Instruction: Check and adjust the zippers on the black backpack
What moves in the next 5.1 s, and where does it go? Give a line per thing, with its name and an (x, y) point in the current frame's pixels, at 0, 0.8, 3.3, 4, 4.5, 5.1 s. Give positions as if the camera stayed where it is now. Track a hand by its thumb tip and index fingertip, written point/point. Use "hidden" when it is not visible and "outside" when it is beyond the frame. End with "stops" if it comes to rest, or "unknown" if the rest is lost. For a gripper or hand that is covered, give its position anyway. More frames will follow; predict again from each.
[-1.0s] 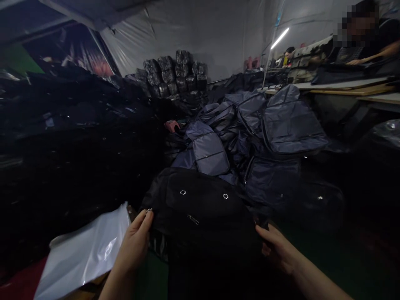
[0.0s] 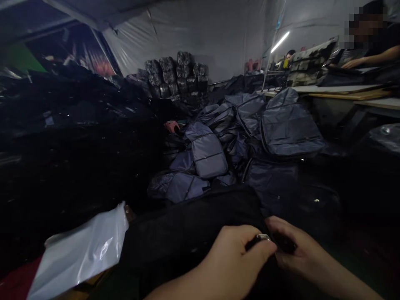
black backpack: (194, 233) (203, 223) (226, 245) (248, 196) (258, 218) (245, 220)
small black thread snips: (284, 242) (272, 234) (288, 177) (294, 160) (297, 152) (284, 147)
left hand: (271, 243)/(264, 262) (230, 241)/(226, 223) (254, 151)/(240, 170) (178, 142)/(181, 157) (208, 183)/(208, 196) (189, 232)/(187, 226)
right hand: (276, 254)/(266, 228) (258, 238)/(265, 238) (271, 195)/(269, 184) unknown

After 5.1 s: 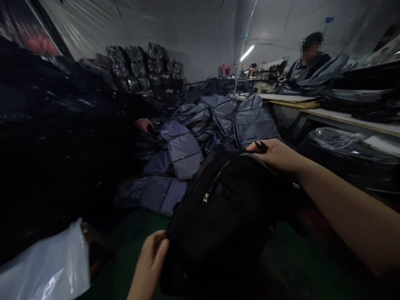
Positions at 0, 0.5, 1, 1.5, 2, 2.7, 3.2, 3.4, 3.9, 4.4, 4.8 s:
black backpack: (228, 221) (237, 229) (229, 219) (238, 225) (244, 213) (194, 233) (197, 229) (205, 223) (216, 229) stops
small black thread snips: (260, 148) (225, 220) (278, 127) (300, 117) (351, 94) (254, 194) (230, 251) (239, 245) (253, 210) (236, 217) (239, 208)
left hand: (169, 244)/(167, 237) (206, 240)/(199, 234) (186, 236)/(187, 248) (208, 162)/(194, 172) (152, 184)/(155, 187) (156, 210)/(140, 221) (158, 245)/(165, 224) (211, 230)/(227, 222) (211, 219)/(217, 210) stops
right hand: (249, 155)/(247, 156) (230, 208)/(221, 207) (264, 129)/(267, 127) (253, 142)/(255, 139) (298, 109)/(308, 104) (239, 199)/(242, 201) (221, 256)/(214, 242) (229, 247)/(225, 239) (249, 212)/(247, 209) (233, 219)/(233, 217) (236, 208)/(236, 210)

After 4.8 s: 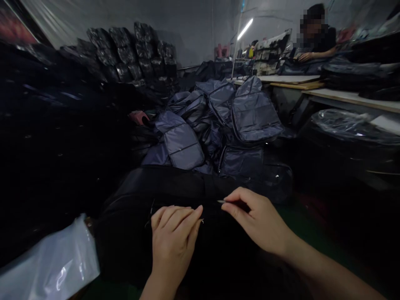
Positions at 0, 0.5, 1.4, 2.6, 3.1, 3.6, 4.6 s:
black backpack: (203, 232) (195, 228) (197, 238) (180, 240) (185, 252) (192, 253) (206, 231)
small black thread snips: (230, 203) (214, 242) (218, 213) (247, 238) (248, 252) (252, 253) (268, 209)
left hand: (196, 217)/(205, 210) (191, 218)/(196, 211) (196, 220)/(205, 213) (149, 236)/(157, 230) (177, 237)/(175, 257) (180, 238)/(178, 252) (191, 172)/(184, 163)
right hand: (226, 204)/(226, 205) (206, 243)/(207, 238) (219, 218)/(214, 207) (238, 240)/(224, 222) (245, 248)/(231, 245) (247, 252)/(234, 243) (260, 212)/(255, 204)

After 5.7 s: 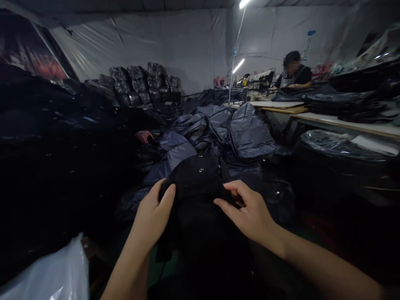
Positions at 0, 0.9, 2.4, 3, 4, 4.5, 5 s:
black backpack: (203, 229) (215, 216) (215, 222) (214, 224) (197, 220) (194, 219) (207, 230)
small black thread snips: (236, 198) (243, 186) (247, 181) (252, 176) (235, 222) (240, 214) (245, 205)
left hand: (174, 188)/(173, 179) (176, 193)/(173, 182) (186, 184)/(183, 174) (189, 203)/(180, 196) (169, 191)/(167, 202) (164, 184)/(161, 192) (173, 182)/(166, 181)
right hand: (219, 202)/(222, 193) (240, 191)/(235, 189) (237, 186)/(232, 172) (236, 177)/(235, 169) (226, 229)/(228, 205) (222, 263)/(225, 252) (233, 203)/(229, 209)

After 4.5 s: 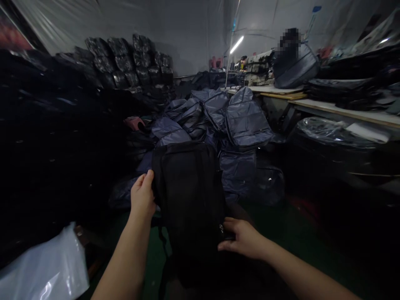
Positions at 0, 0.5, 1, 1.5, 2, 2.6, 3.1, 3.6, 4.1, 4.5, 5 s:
black backpack: (191, 208) (204, 221) (220, 216) (221, 217) (201, 218) (207, 220) (215, 222) (212, 231) (212, 233) (212, 231) (206, 233)
small black thread snips: (240, 202) (246, 193) (253, 190) (254, 187) (243, 189) (241, 177) (244, 176) (242, 186) (237, 187) (243, 182) (204, 196)
left hand: (155, 172)/(153, 181) (166, 169)/(158, 169) (189, 214)/(191, 211) (190, 212)/(191, 207) (172, 206)/(173, 201) (173, 193)/(172, 189) (200, 228)/(198, 211) (199, 244)/(203, 238) (196, 210)/(194, 207) (189, 196)/(188, 200) (186, 195)/(182, 199)
right hand: (220, 251)/(222, 239) (233, 192)/(228, 198) (245, 184)/(242, 189) (242, 185)/(244, 186) (236, 187)/(234, 186) (232, 177)/(229, 182) (233, 177)/(229, 180) (234, 187)/(233, 190) (231, 189)/(230, 191) (233, 181)/(236, 179) (204, 199)/(205, 195)

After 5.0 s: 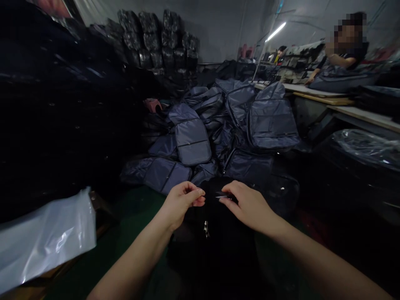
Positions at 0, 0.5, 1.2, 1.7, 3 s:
small black thread snips: (224, 196) (213, 194) (223, 195) (251, 190) (263, 227)
left hand: (205, 190)/(199, 193) (203, 182)/(198, 184) (196, 182)/(197, 179) (223, 196)/(224, 196) (213, 237)/(205, 212)
right hand: (223, 199)/(224, 194) (215, 196)/(219, 196) (220, 200)/(221, 200) (236, 193)/(237, 189) (248, 222)/(247, 215)

